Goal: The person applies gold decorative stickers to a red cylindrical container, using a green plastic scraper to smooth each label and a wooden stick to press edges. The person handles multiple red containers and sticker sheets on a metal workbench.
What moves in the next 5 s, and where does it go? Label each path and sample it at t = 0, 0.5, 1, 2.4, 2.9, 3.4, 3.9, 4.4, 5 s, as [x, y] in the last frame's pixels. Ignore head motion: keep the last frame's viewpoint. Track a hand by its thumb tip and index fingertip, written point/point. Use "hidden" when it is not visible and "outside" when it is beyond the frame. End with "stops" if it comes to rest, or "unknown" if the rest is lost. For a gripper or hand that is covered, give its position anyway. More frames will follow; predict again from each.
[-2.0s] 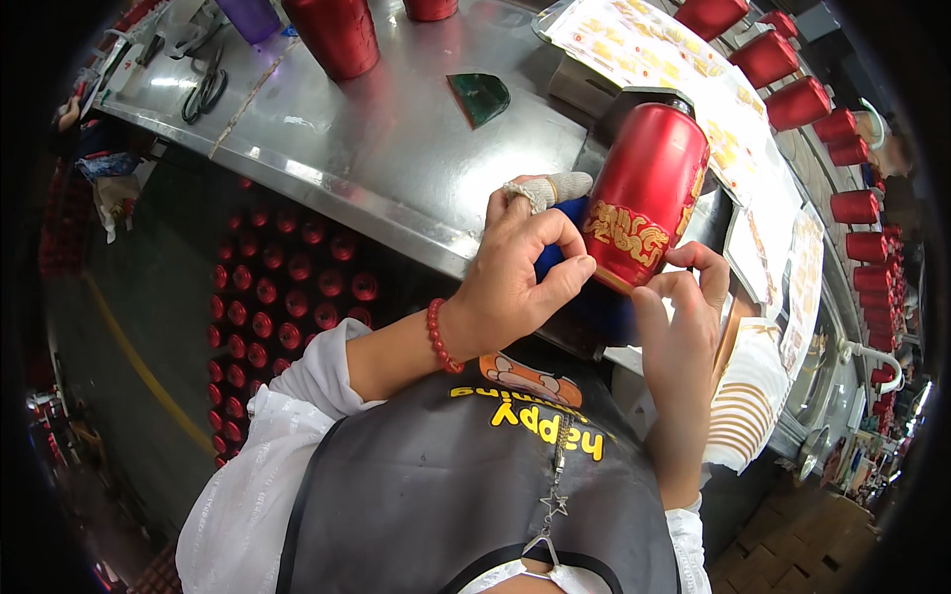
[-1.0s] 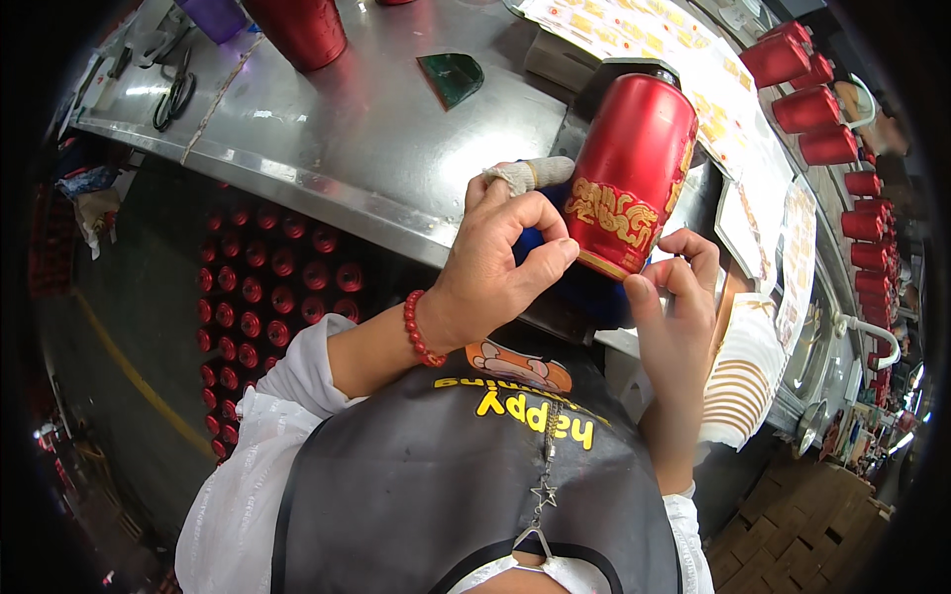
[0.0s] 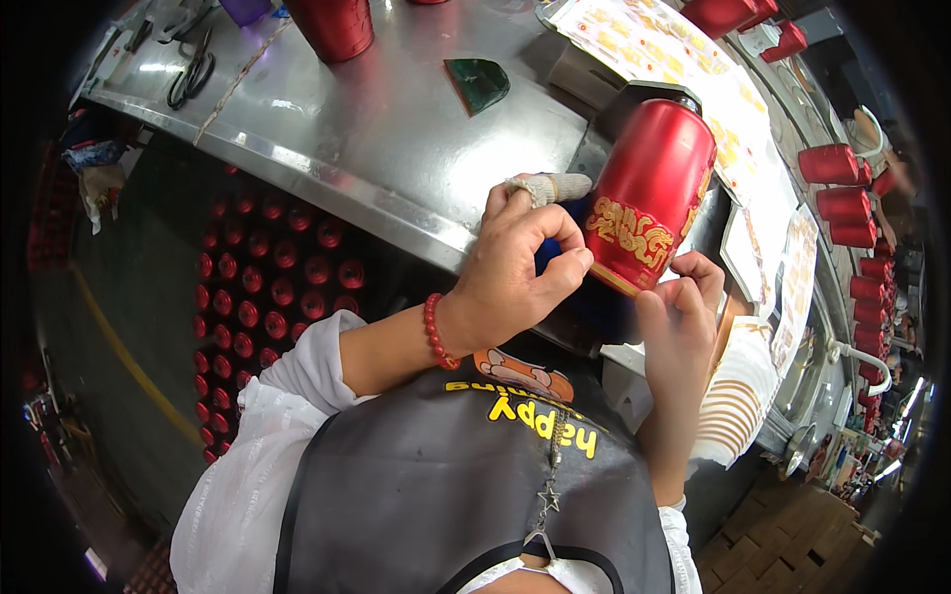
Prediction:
thin gold strip sticker: [614, 281] [615, 281] [615, 280] [629, 299] [633, 300] [621, 292] [633, 302] [628, 297] [643, 308]
left hand: [583, 259]/[569, 254] [585, 249]/[568, 218] [587, 255]/[569, 200] [618, 280]/[619, 202] [613, 274]/[605, 187] [603, 297]/[634, 196] [560, 300]/[592, 304] [595, 283]/[627, 241] [610, 290]/[646, 295]
right hand: [634, 293]/[651, 304] [637, 293]/[655, 305] [636, 293]/[655, 306] [650, 316]/[659, 326] [666, 324]/[675, 333] [656, 322]/[663, 328] [675, 326]/[673, 341] [665, 338]/[674, 343] [665, 327]/[672, 338]

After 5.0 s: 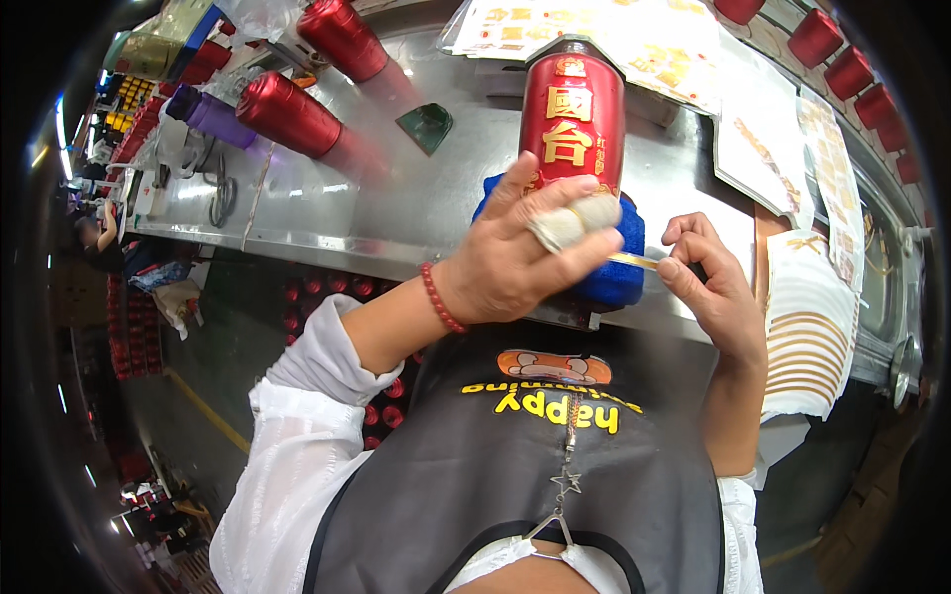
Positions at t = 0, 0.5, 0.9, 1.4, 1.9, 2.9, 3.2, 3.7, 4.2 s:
thin gold strip sticker: [630, 260] [611, 255] [604, 254] [604, 253] [640, 258] [601, 251] [600, 253] [588, 248] [620, 253]
left hand: [572, 252]/[605, 242] [545, 277]/[561, 284] [549, 228]/[521, 151] [557, 228]/[521, 145] [574, 265]/[611, 259] [569, 252]/[579, 226] [536, 275]/[555, 278] [560, 244]/[578, 211] [574, 278]/[601, 271]
right hand: [657, 270]/[680, 281] [653, 264]/[674, 275] [671, 277]/[696, 284] [663, 264]/[686, 277] [658, 262]/[680, 272] [644, 264]/[662, 270] [642, 262]/[662, 271] [630, 253]/[654, 266] [631, 253]/[655, 266]

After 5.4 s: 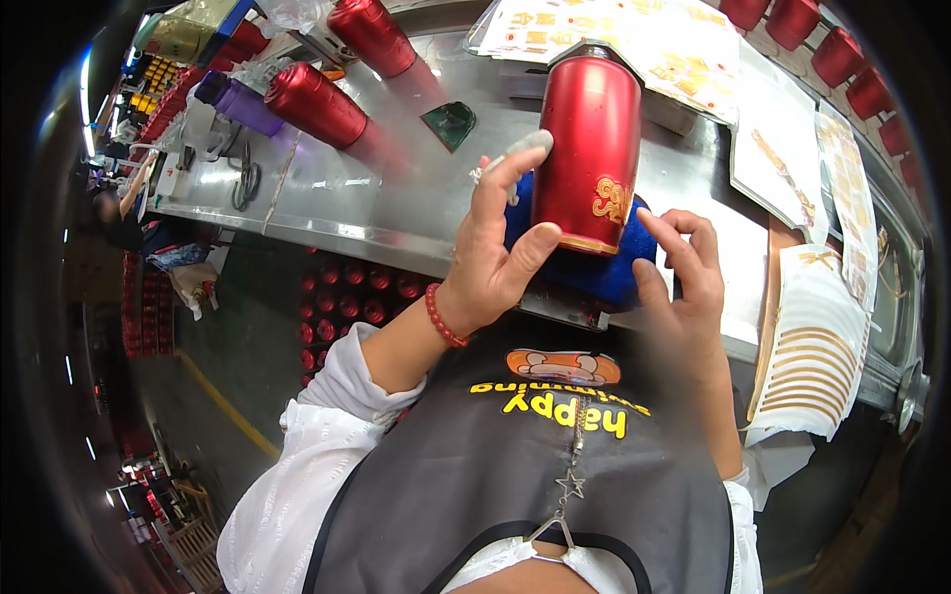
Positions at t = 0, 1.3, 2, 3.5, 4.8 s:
red bottle with gold decorations: [588, 153] [589, 149] [586, 150] [561, 160] [582, 166]
thin gold strip sticker: [585, 245] [585, 246] [564, 245] [545, 264] [566, 269]
green plastic scraper: hidden [691, 269] [620, 263] hidden hidden
left hand: [568, 241]/[537, 154] [524, 262]/[554, 251] [574, 248]/[559, 165] [539, 261]/[495, 172] [564, 264]/[514, 168]
right hand: [638, 266]/[640, 223] [690, 260]/[704, 214] [624, 242]/[631, 224] [867, 234]/[868, 245] [835, 169]/[839, 169]

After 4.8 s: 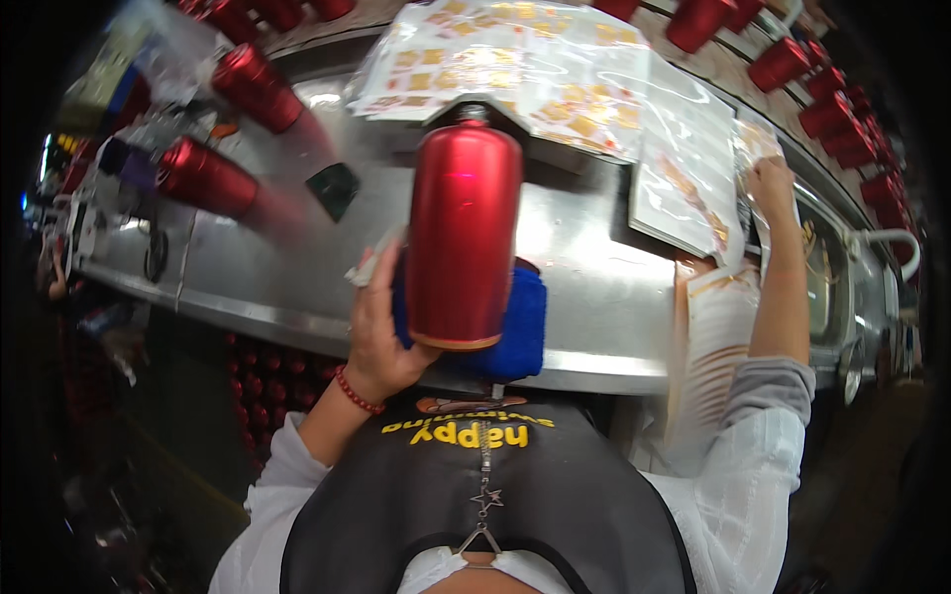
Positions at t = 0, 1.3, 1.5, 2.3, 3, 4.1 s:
left hand: [452, 338]/[393, 244] [461, 224]/[431, 155] [462, 228]/[429, 157] [457, 209]/[436, 155] [448, 209]/[438, 153] [481, 358]/[505, 354]
right hand: [750, 170]/[755, 170] [511, 229]/[490, 180] [504, 251]/[487, 189] [495, 269]/[488, 195] [493, 268]/[493, 199] [552, 254]/[544, 192]

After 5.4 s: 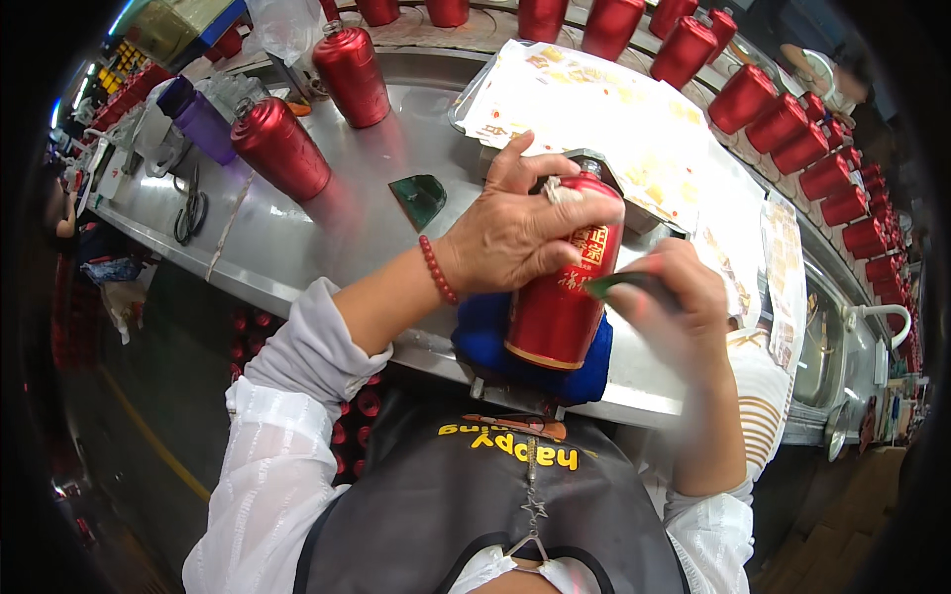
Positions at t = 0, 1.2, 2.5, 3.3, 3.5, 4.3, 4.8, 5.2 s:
red bottle with gold decorations: [566, 270] [280, 303] [367, 328] hidden hidden hidden hidden hidden
green plastic scraper: [627, 288] [650, 231] [416, 298] hidden hidden hidden [632, 309] hidden
square gold seal sticker: [587, 255] [272, 283] hidden hidden hidden hidden hidden hidden
red metallic bottle: [352, 76] [352, 76] [352, 76] [352, 76] [369, 59] [527, 174] [569, 279] [565, 267]
left hand: [587, 263]/[613, 209] [150, 253]/[170, 242] [383, 323]/[379, 322] [349, 296]/[346, 282] [363, 314]/[358, 293] [512, 205]/[484, 97] [577, 223]/[599, 241] [543, 233]/[536, 190]
right hand: [614, 293]/[624, 279] [667, 193]/[652, 179] [441, 321]/[393, 286] [395, 68]/[353, 44] [394, 22]/[376, 5] [635, 30]/[600, 22] [640, 227]/[618, 203] [716, 192]/[710, 180]

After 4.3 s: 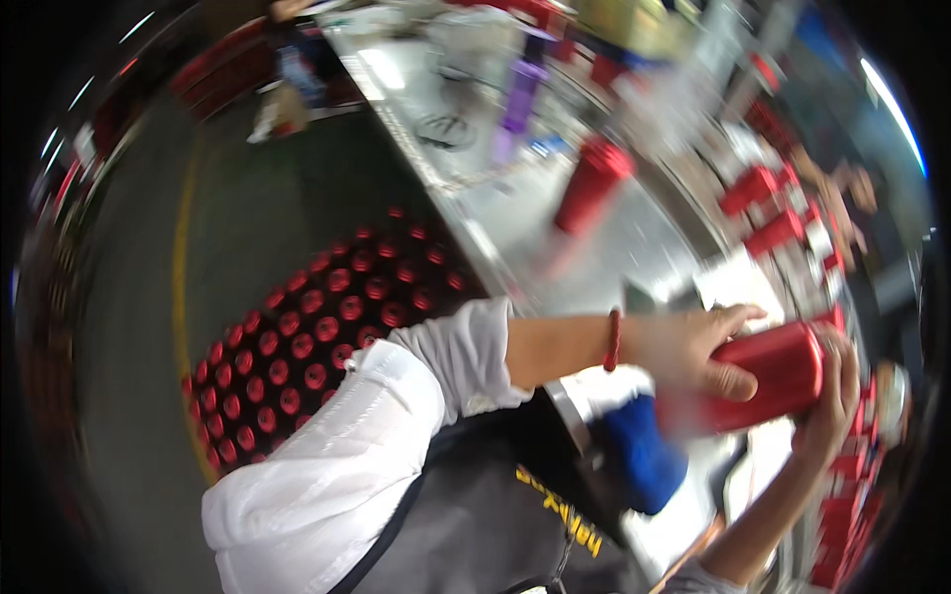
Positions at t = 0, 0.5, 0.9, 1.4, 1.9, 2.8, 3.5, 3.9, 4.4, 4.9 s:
green plastic scraper: hidden [700, 485] hidden hidden hidden [816, 497] [822, 516] [743, 544] [810, 505] hidden
red metallic bottle: [747, 379] [688, 444] [688, 434] [685, 436] [684, 434] [686, 433] [685, 427] [662, 422] [689, 433] [697, 438]
gold Chinese character sticker: hidden hidden hidden hidden [790, 416] [792, 471] [791, 496] [790, 489] [787, 478] [706, 439]
left hand: [743, 391]/[756, 320] [727, 416]/[720, 433] [712, 408]/[711, 377] [698, 406]/[704, 384] [697, 407]/[703, 381] [637, 476]/[691, 399] [631, 468]/[698, 414] [620, 469]/[683, 397] [641, 478]/[703, 401] [688, 443]/[708, 386]
right hand: [832, 349]/[823, 330] [746, 442]/[739, 419] [785, 453]/[785, 444] [783, 434]/[783, 439] [814, 431]/[814, 431] [811, 477]/[814, 484] [819, 496]/[819, 499] [774, 519]/[774, 520] [803, 489]/[806, 494] [742, 417]/[750, 420]

